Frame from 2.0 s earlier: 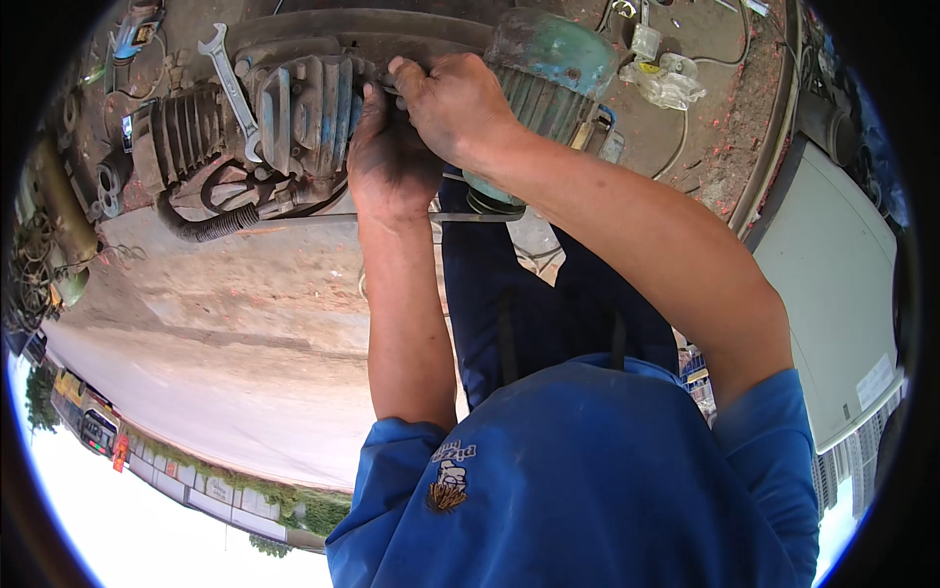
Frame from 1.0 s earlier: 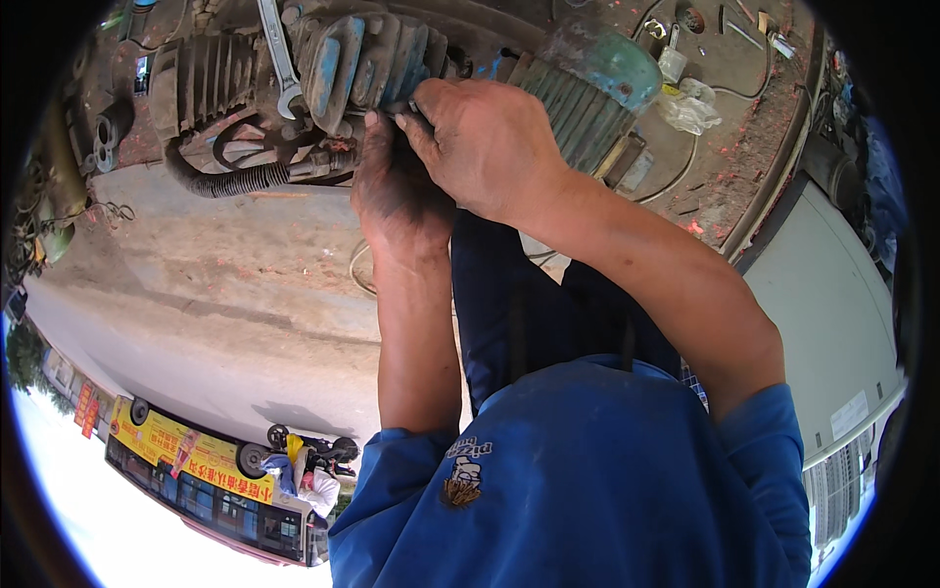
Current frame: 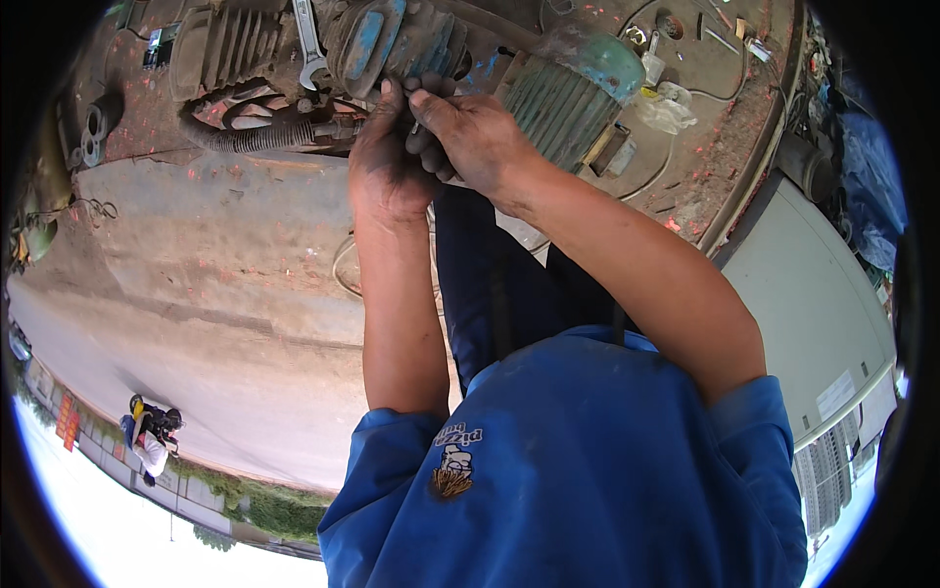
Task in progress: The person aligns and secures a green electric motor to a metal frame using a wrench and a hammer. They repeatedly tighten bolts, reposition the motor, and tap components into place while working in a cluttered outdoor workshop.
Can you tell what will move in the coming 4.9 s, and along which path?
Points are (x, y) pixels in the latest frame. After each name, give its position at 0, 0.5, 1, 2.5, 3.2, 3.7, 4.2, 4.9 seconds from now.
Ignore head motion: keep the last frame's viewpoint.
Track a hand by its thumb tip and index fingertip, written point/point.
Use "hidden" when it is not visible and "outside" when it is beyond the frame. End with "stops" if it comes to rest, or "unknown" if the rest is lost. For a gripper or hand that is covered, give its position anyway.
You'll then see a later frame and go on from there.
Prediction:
L-shaped hex key: (411, 118) (392, 94) (401, 97) stops
left hand: (384, 84)/(417, 79) (395, 118)/(410, 114) (346, 116)/(350, 115) (368, 103)/(359, 98) (217, 101)/(231, 119) (213, 111)/(207, 113) (228, 104)/(233, 108) (355, 110)/(350, 111)
right hand: (411, 109)/(420, 134) (436, 128)/(444, 102) (416, 103)/(451, 89) outside outside outside stops

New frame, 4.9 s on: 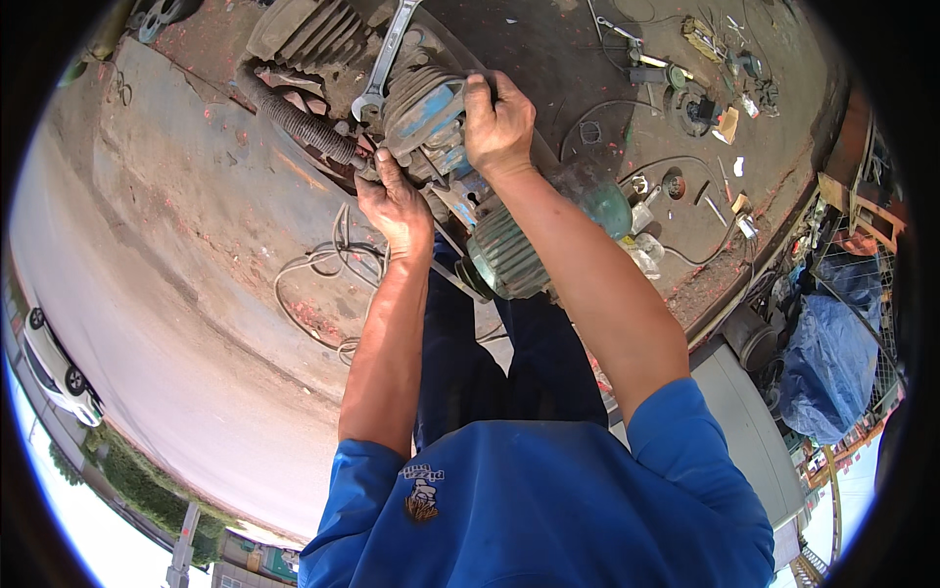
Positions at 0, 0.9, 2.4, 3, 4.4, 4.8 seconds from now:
metal hammer: (712, 206) (712, 206) (712, 206) (712, 205) (657, 132) (588, 148)
left hand: (382, 153)/(376, 150) (409, 155)/(433, 144) (448, 164)/(428, 128) (425, 161)/(419, 152) (402, 174)/(411, 143) (418, 161)/(424, 135)
right hand: (470, 79)/(472, 81) (628, 218)/(626, 207) (663, 270)/(662, 268) (697, 205)/(706, 208) (668, 154)/(663, 136) (596, 148)/(586, 169)

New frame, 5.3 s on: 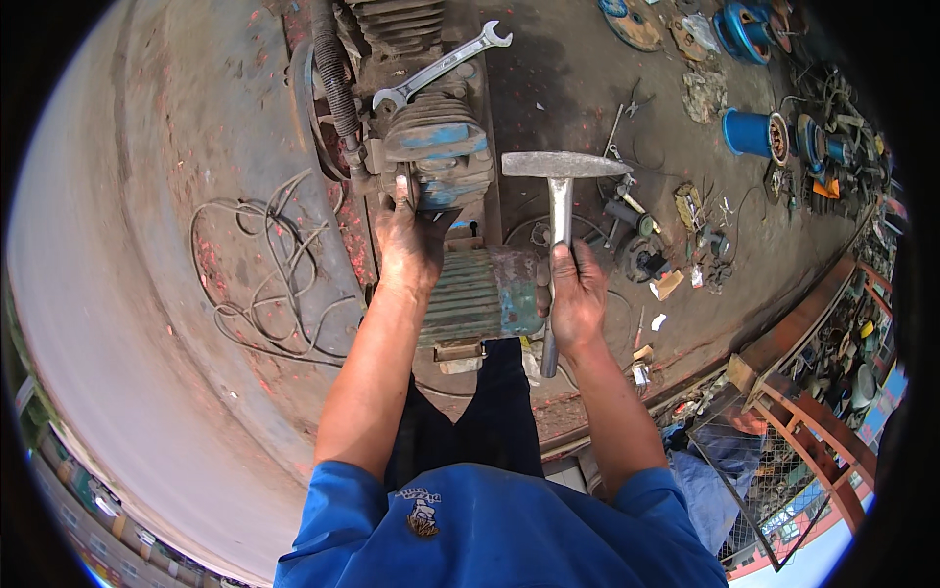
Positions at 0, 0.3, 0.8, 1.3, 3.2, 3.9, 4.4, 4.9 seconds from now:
metal hammer: (560, 223) (484, 119) (479, 105) (469, 95) (467, 275) (485, 269) (616, 243) (645, 247)
left hand: (402, 177)/(413, 166) (404, 175)/(420, 170) (415, 177)/(420, 170) (411, 179)/(420, 171) (448, 140)/(431, 114) (428, 146)/(424, 106) (434, 160)/(437, 111) (441, 164)/(443, 106)
right hand: (555, 244)/(543, 245) (511, 170)/(517, 165) (509, 145)/(517, 149) (494, 134)/(505, 143) (396, 261)/(392, 236) (418, 247)/(406, 226) (472, 250)/(467, 222) (499, 234)/(501, 207)

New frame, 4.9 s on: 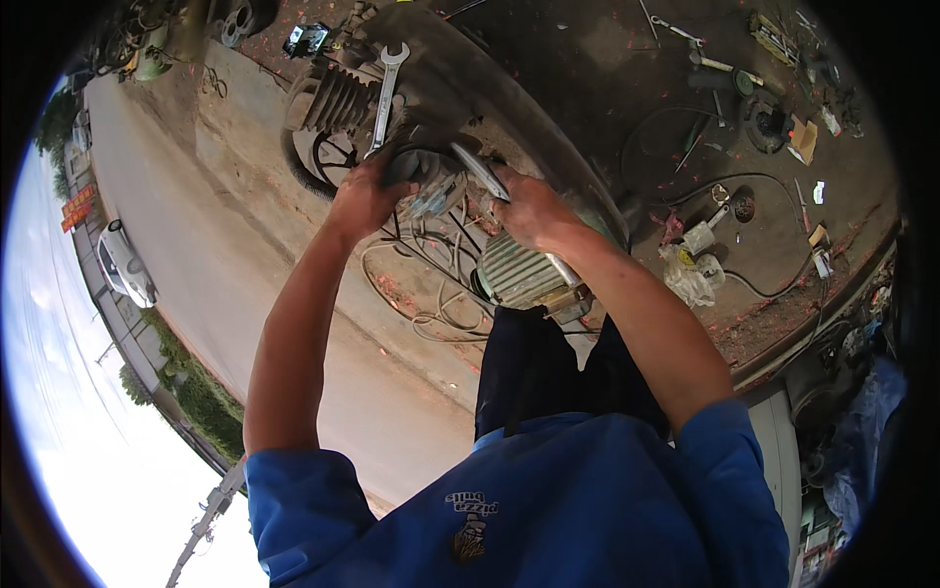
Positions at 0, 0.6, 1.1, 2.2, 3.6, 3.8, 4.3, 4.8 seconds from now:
metal hammer: (495, 188) (603, 280) (583, 196) (550, 201) (613, 151) (630, 129) (566, 64) (566, 64)
L-shaped hex key: (416, 232) (416, 232) (416, 232) (416, 232) (416, 232) (392, 216) stops
left hand: (415, 185)/(396, 142) (328, 215)/(329, 200) (435, 326)/(439, 322) (438, 310)/(443, 306) (402, 242)/(415, 237) (408, 225)/(404, 234) (410, 244)/(421, 238) (408, 221)/(432, 206)
right hand: (493, 204)/(497, 176) (496, 325)/(507, 304) (442, 260)/(455, 253) (434, 260)/(446, 238) (568, 184)/(574, 168) (598, 149)/(601, 157) (448, 244)/(455, 223) (399, 242)/(417, 236)

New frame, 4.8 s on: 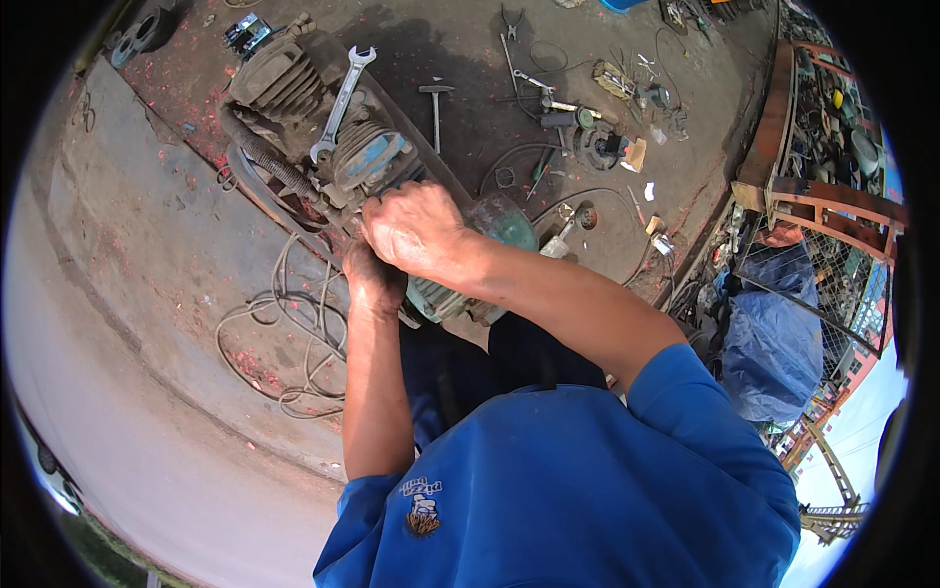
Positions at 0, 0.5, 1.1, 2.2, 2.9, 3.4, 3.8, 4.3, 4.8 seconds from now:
L-shaped hex key: (371, 204) (366, 197) (361, 203) (364, 197) hidden hidden hidden (335, 235) (363, 215)
left hand: (362, 217)/(387, 202) (358, 212)/(394, 205) (348, 215)/(368, 222) (359, 197)/(378, 206) (368, 191)/(376, 194) (364, 191)/(364, 193) (357, 207)/(352, 207) (324, 239)/(322, 249) (331, 242)/(325, 249)
right hand: (370, 228)/(391, 221) (375, 213)/(394, 229) (504, 249)/(506, 247) (563, 337)/(566, 334) (556, 347)/(558, 342) (562, 343)/(565, 337) (563, 284)/(564, 276) (623, 200)/(621, 201) (606, 196)/(606, 197)

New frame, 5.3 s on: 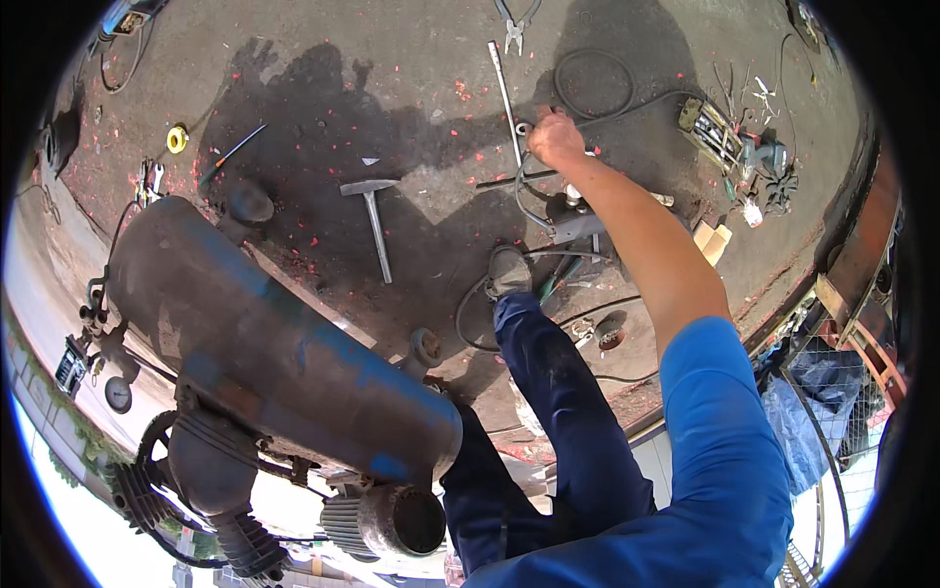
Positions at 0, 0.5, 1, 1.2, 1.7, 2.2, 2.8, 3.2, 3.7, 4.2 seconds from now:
grey-handled pliers: (514, 26) (516, 28) (532, 77) (530, 183) outside outside outside outside outside outside
L-shaped hex key: (263, 576) (263, 576) (263, 576) (263, 576) (262, 573) outside outside hidden hidden hidden
left hand: outside/(266, 585) outside outside outside/(275, 572) (269, 578)/(283, 572) outside outside (269, 582)/(297, 585) (261, 567)/(269, 559) (254, 548)/(259, 542)
right hand: (532, 141)/(539, 126) (509, 54)/(528, 51) (548, 79)/(553, 65) (591, 100)/(543, 94) outside/(348, 587) outside outside outside outside outside

